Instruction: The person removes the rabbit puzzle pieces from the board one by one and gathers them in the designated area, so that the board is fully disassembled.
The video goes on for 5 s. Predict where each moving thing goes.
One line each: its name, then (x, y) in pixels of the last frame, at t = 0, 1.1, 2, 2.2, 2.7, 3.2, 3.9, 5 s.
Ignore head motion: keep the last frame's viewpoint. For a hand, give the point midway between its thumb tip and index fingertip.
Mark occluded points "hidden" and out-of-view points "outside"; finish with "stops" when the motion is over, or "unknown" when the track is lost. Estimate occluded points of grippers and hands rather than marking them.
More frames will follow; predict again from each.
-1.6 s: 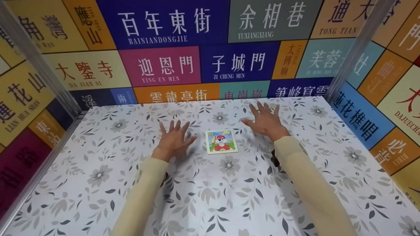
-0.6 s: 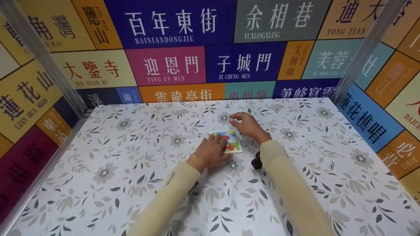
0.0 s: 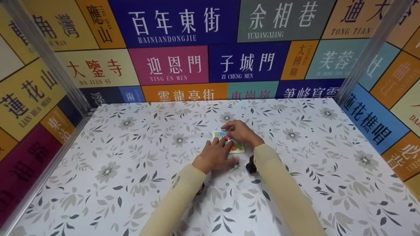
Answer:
green and blue corner puzzle piece: (219, 135) (218, 135) (217, 134) (217, 134) (218, 134) (234, 126) (254, 131) (254, 132)
right hand: (229, 128) (227, 130) (223, 128) (222, 129) (224, 129) (240, 118) (259, 124) (256, 120)

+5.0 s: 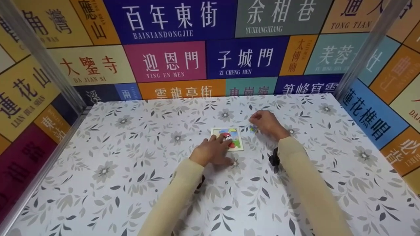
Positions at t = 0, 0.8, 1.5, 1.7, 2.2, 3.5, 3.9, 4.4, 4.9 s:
blue puzzle piece with red patch: (225, 133) (225, 133) (225, 132) (225, 132) (225, 132) (259, 122) (264, 130) stops
left hand: (237, 148) (247, 147) stops
right hand: (255, 117) (233, 122) (232, 125) (232, 125) (232, 125) (265, 117) (271, 123) (269, 123) (248, 121)

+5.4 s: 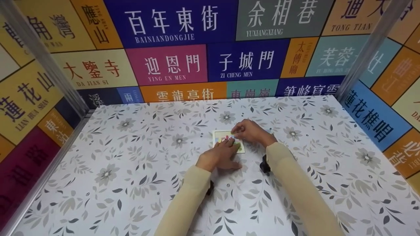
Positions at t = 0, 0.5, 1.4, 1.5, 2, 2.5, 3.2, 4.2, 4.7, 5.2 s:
blue and yellow corner puzzle piece: (234, 135) (235, 136) (234, 137) (234, 137) (234, 135) (244, 128) (279, 130) stops
right hand: (238, 132) (239, 133) (238, 133) (238, 133) (237, 131) (251, 122) (285, 123) (277, 120) (241, 119) (229, 129)

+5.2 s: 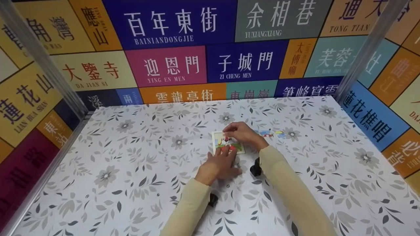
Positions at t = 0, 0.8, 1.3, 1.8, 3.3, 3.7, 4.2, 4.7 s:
puzzle piece with yellow stripe: (219, 142) (219, 142) (220, 141) (221, 141) (256, 140) stops
right hand: (229, 130) (228, 136) (227, 136) (228, 136) (263, 134) (264, 136) (264, 137) (258, 132)

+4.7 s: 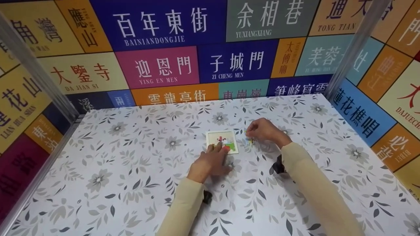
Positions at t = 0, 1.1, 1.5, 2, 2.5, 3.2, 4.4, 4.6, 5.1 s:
red and white rabbit face puzzle piece: (221, 140) (221, 140) (221, 140) (221, 140) (222, 139) (246, 136) (261, 138) hidden hidden
right hand: (251, 131) (226, 134) (226, 133) (226, 133) (227, 131) (248, 127) (264, 132) (257, 130) (237, 135)

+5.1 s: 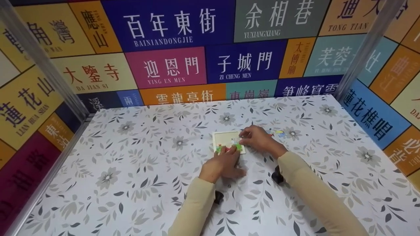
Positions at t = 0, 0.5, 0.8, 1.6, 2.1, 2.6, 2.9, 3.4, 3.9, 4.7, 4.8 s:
pale blue and green puzzle piece: (236, 141) (236, 141) (236, 141) (270, 132) (283, 137) stops
right hand: (244, 136) (243, 137) (243, 134) (270, 123) (289, 129) (291, 135) (290, 136) (286, 130) (259, 128) (230, 134) (229, 137)

